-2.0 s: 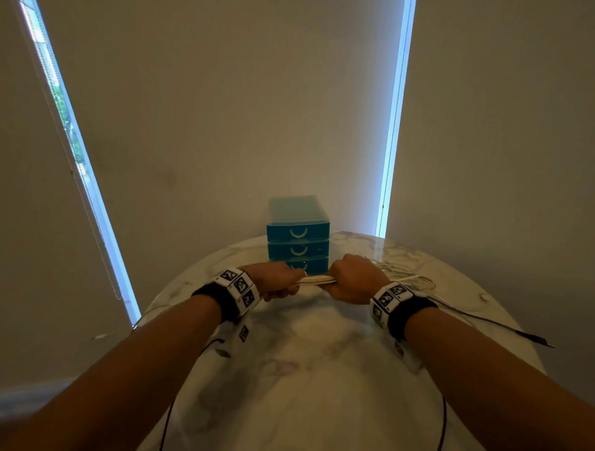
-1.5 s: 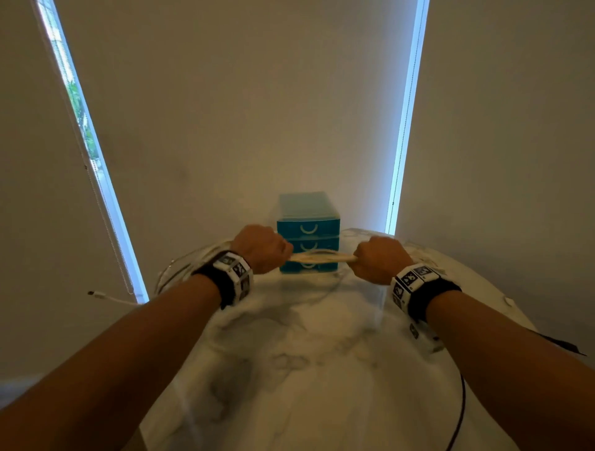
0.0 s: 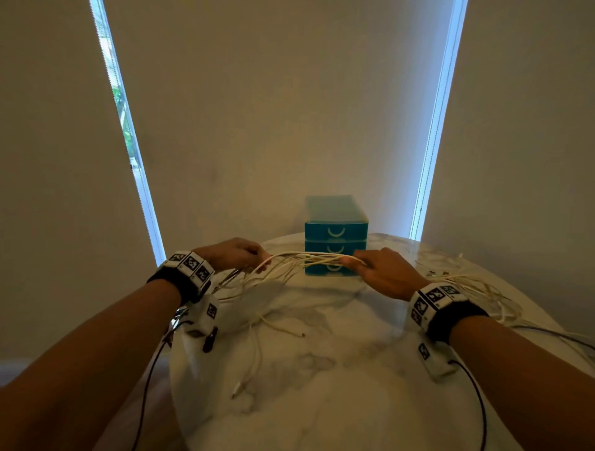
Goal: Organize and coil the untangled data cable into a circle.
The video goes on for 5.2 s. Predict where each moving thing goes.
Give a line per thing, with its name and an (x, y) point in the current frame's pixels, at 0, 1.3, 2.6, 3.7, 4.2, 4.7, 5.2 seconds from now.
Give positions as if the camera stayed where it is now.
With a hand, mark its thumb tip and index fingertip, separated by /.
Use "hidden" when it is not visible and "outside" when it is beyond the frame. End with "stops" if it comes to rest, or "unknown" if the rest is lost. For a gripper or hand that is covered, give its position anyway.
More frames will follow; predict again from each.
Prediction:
bundle of white and black data cables: (321, 257) (335, 244) (332, 258) (329, 270) (330, 267) (342, 241) (334, 242)
left hand: (263, 262)/(268, 266) (263, 190)/(248, 218) (287, 252)/(251, 263) (223, 175)/(231, 174) (213, 234)/(205, 223) (339, 263)/(324, 272) (289, 225)/(260, 245)
right hand: (344, 257)/(352, 273) (352, 244)/(362, 261) (353, 250)/(359, 270) (349, 272)/(357, 289) (354, 262)/(363, 283) (364, 228)/(369, 252) (369, 239)/(378, 259)

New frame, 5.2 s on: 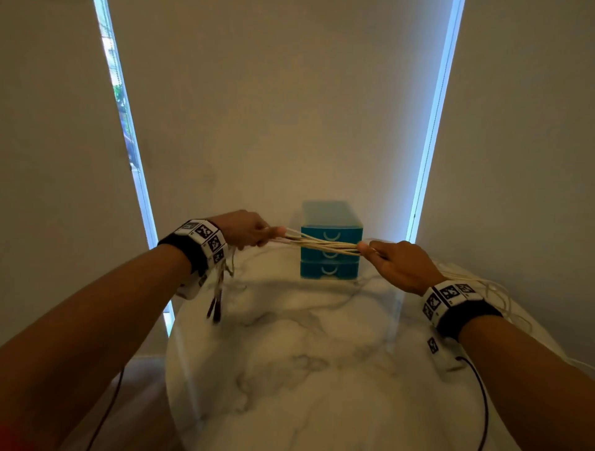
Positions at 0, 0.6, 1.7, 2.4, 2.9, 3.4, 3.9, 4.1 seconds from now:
bundle of white and black data cables: (330, 246) (347, 271) (339, 288) (319, 278) (321, 243) (304, 276) (301, 288) (301, 286)
left hand: (287, 229)/(259, 248) (196, 257)/(210, 260) (321, 275)/(307, 284) (316, 261)/(305, 290) (280, 250)/(264, 265) (261, 266)/(223, 280) (221, 276)/(210, 268) (215, 269)/(209, 262)
right hand: (364, 244)/(373, 264) (380, 255)/(393, 279) (346, 285)/(357, 298) (323, 263)/(331, 288) (360, 228)/(365, 252) (330, 274)/(339, 287) (322, 286)/(337, 298) (325, 285)/(335, 293)

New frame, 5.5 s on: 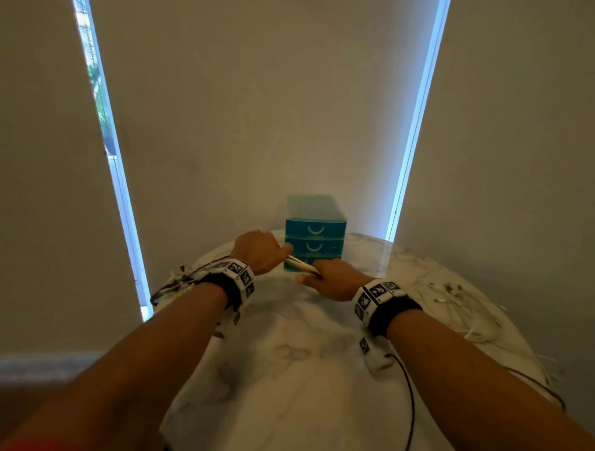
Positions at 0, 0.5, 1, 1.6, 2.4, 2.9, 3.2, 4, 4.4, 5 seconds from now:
bundle of white and black data cables: (301, 265) (303, 250) (336, 255) (294, 231) (364, 247) (357, 242) (356, 239) (352, 252) (358, 241) (383, 258)
left hand: (292, 245)/(269, 263) (229, 241)/(214, 257) (343, 231)/(318, 271) (257, 177)/(252, 197) (355, 221)/(363, 230) (340, 233)/(341, 269) (336, 233)/(333, 260) (333, 238)/(332, 264) (341, 241)/(337, 269) (364, 261)/(365, 274)
right hand: (293, 277)/(307, 274) (361, 251)/(373, 267) (331, 258)/(344, 266) (315, 279)/(339, 294) (370, 249)/(371, 271) (379, 235)/(375, 253) (377, 240)/(355, 246) (370, 249)/(342, 259) (393, 241)/(364, 234) (370, 249)/(353, 258)

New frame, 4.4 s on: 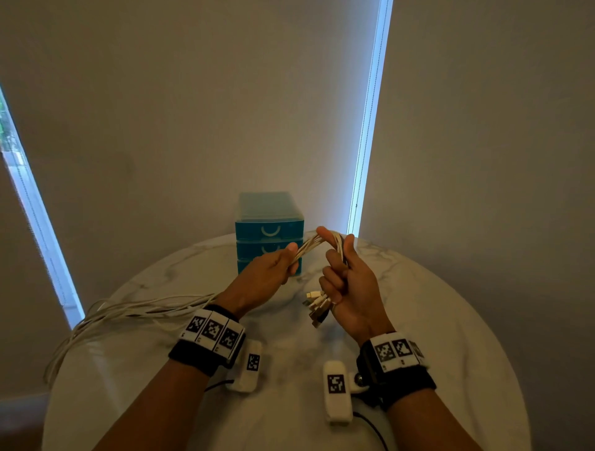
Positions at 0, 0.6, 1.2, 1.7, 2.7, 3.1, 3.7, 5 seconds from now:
bundle of white and black data cables: (314, 242) (342, 258) (332, 270) (336, 280) (343, 280) (362, 273) (366, 276) (290, 312)
left hand: (294, 243)/(293, 275) (322, 264)/(325, 278) (331, 246)/(335, 243) (343, 247)/(340, 247) (351, 267)/(368, 269) (326, 331)/(319, 291) (304, 339)/(297, 324) (300, 266)/(283, 290)
right hand: (351, 240)/(320, 233) (328, 250)/(310, 261) (303, 275)/(305, 291) (301, 288)/(306, 300) (313, 282)/(311, 297) (333, 265)/(329, 287) (333, 259)/(343, 287) (296, 247)/(271, 261)

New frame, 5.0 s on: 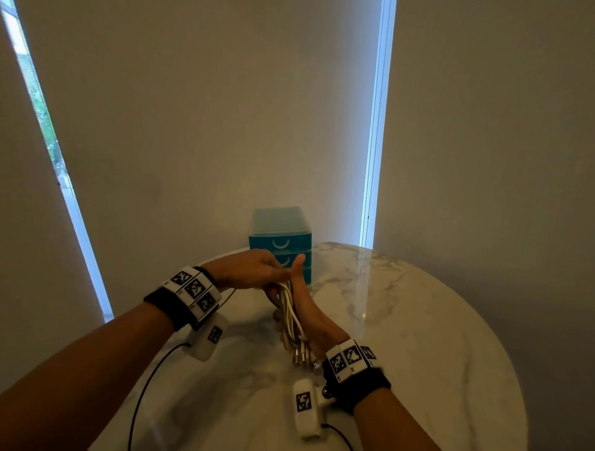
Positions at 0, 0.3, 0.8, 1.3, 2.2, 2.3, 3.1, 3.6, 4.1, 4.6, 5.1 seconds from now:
bundle of white and black data cables: (290, 314) (274, 308) (289, 301) (291, 301) (293, 289) (297, 287) (302, 283) (300, 287) (306, 299) (313, 294) (359, 278)
left hand: (297, 273)/(284, 295) (294, 286)/(278, 281) (283, 289)/(295, 262) (285, 297)/(305, 279) (300, 283)/(295, 274) (301, 281)/(302, 272) (295, 264)/(307, 263) (301, 257)/(298, 260) (313, 265)/(306, 268) (326, 268)/(323, 268) (329, 310)/(315, 331)
right hand: (294, 257)/(275, 270) (246, 331)/(259, 338) (281, 328)/(288, 325) (274, 314)/(274, 319) (266, 296)/(262, 299) (266, 299)/(265, 304) (269, 296)/(278, 312) (276, 301)/(273, 305) (280, 311)/(274, 322) (287, 285)/(277, 293) (325, 271)/(337, 291)

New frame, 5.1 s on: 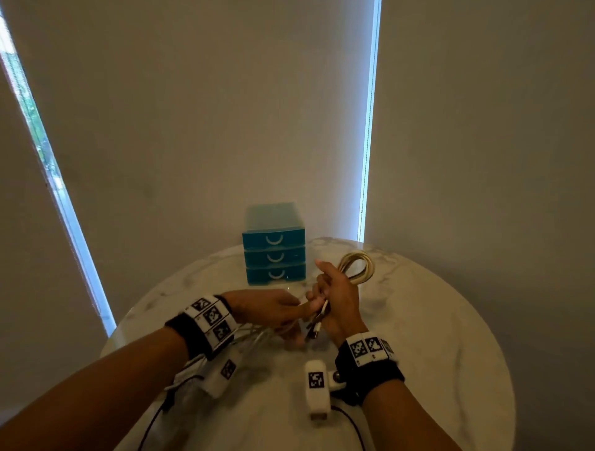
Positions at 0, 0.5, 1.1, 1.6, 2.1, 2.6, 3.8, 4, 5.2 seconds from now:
bundle of white and black data cables: (350, 272) (353, 268) (382, 264) (305, 299) (288, 299) (294, 310) (299, 289) (298, 289) (323, 283)
left hand: (321, 304)/(308, 325) (296, 274)/(281, 304) (321, 309)/(299, 308) (295, 275)/(293, 273) (296, 277)/(285, 271) (292, 280)/(304, 262) (312, 266)/(331, 258) (308, 267)/(331, 266) (320, 271)/(331, 232)
right hand: (316, 265)/(328, 284) (321, 254)/(333, 277) (353, 268)/(351, 277) (293, 267)/(289, 289) (261, 320)/(271, 319) (281, 320)/(288, 317) (280, 294)/(274, 291) (268, 290)/(264, 281) (290, 288)/(286, 279)

